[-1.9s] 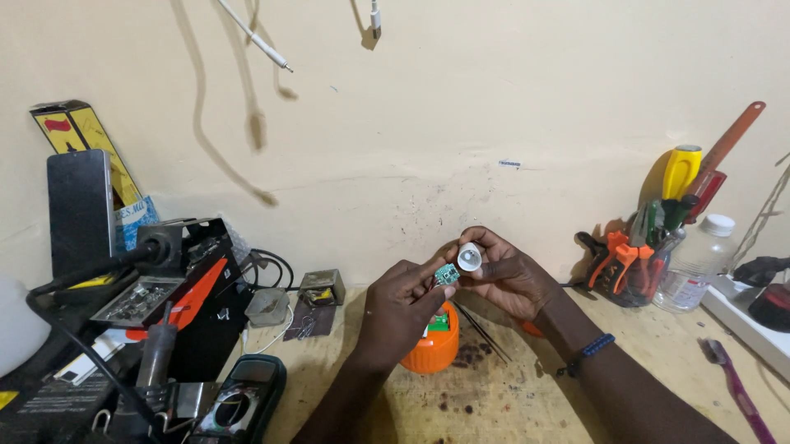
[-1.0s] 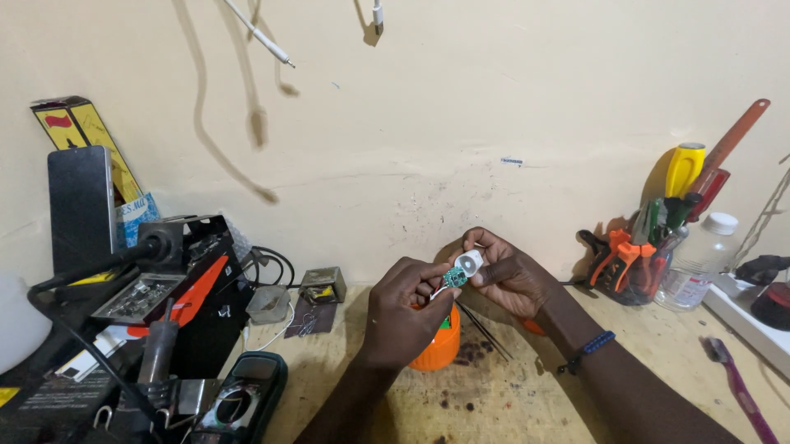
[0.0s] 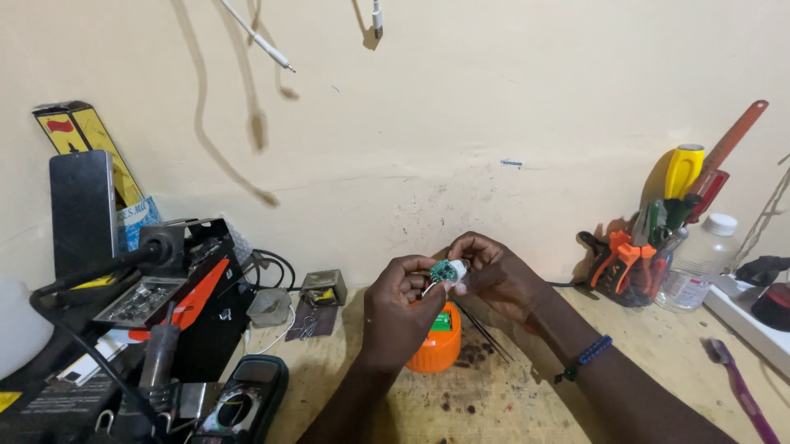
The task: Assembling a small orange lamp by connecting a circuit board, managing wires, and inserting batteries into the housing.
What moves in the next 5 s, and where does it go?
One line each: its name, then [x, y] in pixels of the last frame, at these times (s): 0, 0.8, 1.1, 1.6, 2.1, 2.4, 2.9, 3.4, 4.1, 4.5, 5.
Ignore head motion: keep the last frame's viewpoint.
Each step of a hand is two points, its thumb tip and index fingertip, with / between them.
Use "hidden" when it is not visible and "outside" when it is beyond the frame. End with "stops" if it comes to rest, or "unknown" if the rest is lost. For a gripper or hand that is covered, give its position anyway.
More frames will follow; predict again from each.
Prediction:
right hand: [454, 291]/[454, 260] [463, 274]/[446, 255] stops

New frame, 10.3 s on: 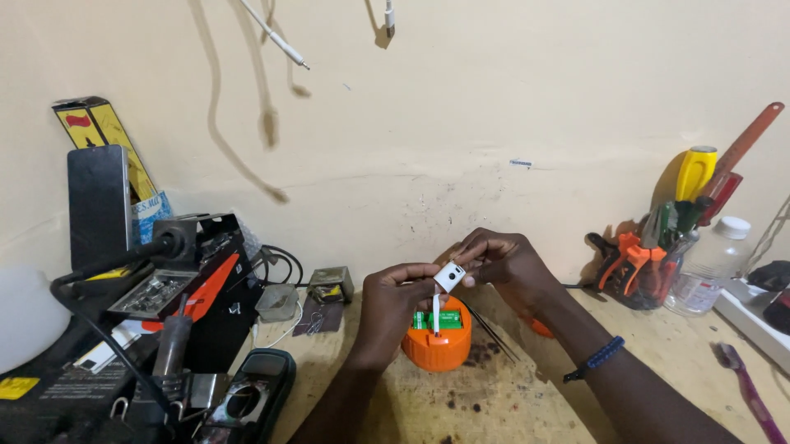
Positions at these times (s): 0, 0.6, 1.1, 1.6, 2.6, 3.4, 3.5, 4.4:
white cylindrical plastic housing: [449, 276] [446, 278] [452, 268] [452, 272] [413, 273] stops
left hand: [441, 287]/[441, 268] [438, 281]/[444, 265] [446, 283]/[444, 261] [434, 271]/[443, 258] [408, 252]/[416, 260] [398, 253]/[403, 251] [394, 254]/[399, 252] [398, 256]/[404, 248]
right hand: [458, 284]/[454, 262] [458, 281]/[453, 264] [461, 269]/[456, 250] [461, 269]/[446, 253] [426, 286]/[434, 278] [417, 288]/[430, 297] [417, 288]/[431, 298] [417, 285]/[418, 301]

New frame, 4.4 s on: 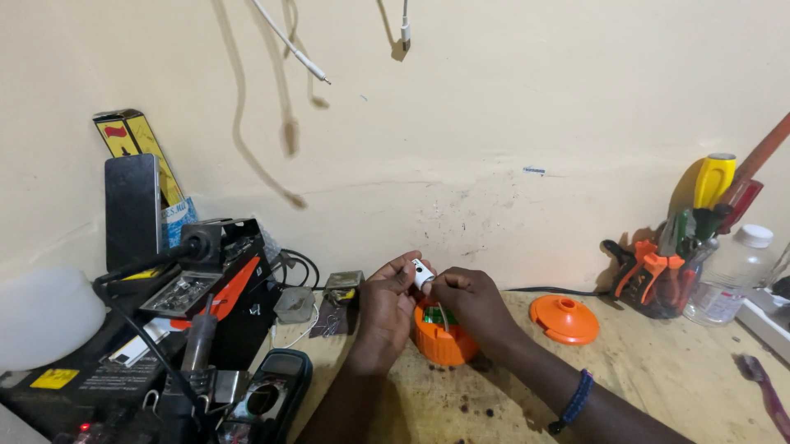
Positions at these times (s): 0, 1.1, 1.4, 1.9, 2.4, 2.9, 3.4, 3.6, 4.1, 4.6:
right hand: [428, 288]/[429, 304] [428, 291]/[429, 308] [428, 292]/[427, 310] [427, 293]/[428, 310] [427, 294]/[428, 309] [430, 293]/[426, 307] [427, 288]/[426, 305] [428, 283]/[422, 301] [428, 285]/[424, 298] [429, 285]/[425, 283]

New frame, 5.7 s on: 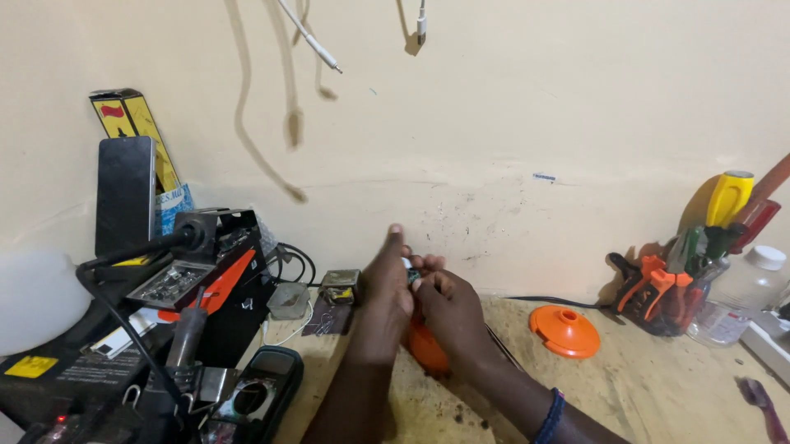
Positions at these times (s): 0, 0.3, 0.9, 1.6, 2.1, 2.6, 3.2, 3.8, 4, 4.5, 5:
white cylindrical plastic housing: [407, 268] [388, 264] [396, 258] [396, 260] [392, 260] [393, 261] [392, 261] [409, 267] [410, 267] [414, 272] [416, 276]
left hand: [396, 227]/[409, 252] [360, 220]/[386, 249] [364, 223]/[397, 246] [371, 226]/[404, 248] [370, 225]/[402, 250] [367, 229]/[404, 250] [363, 230]/[399, 250] [384, 234]/[419, 256] [387, 233]/[423, 256] [397, 238]/[409, 242] [398, 239]/[414, 242]
right hand: [422, 286]/[432, 306] [412, 288]/[413, 317] [430, 286]/[415, 292] [426, 286]/[414, 297] [416, 300]/[408, 285] [418, 300]/[414, 296] [418, 300]/[416, 298] [428, 295]/[428, 296] [429, 294]/[427, 296] [429, 294]/[425, 297] [433, 296]/[430, 303]

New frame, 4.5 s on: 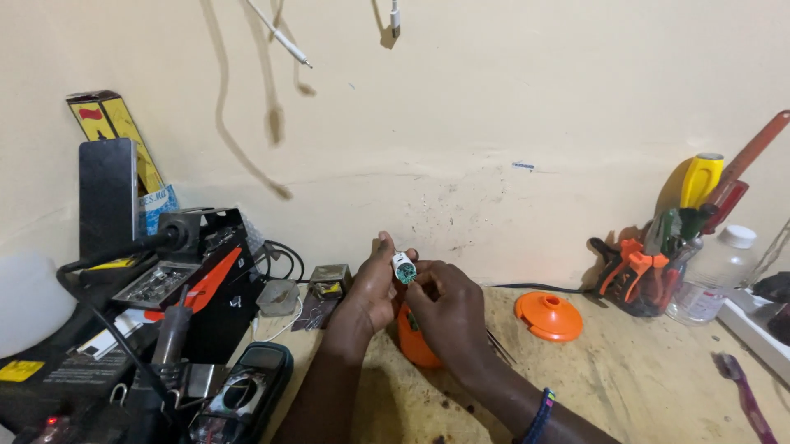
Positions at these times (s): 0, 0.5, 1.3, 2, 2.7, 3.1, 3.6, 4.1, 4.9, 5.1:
left hand: [384, 231]/[397, 235] [386, 232]/[402, 235] [388, 232]/[407, 243] [392, 232]/[404, 237] [393, 231]/[427, 256] [394, 233]/[414, 244] [395, 231]/[413, 242] [394, 231]/[412, 244] [398, 231]/[415, 244] [400, 231]/[420, 249]

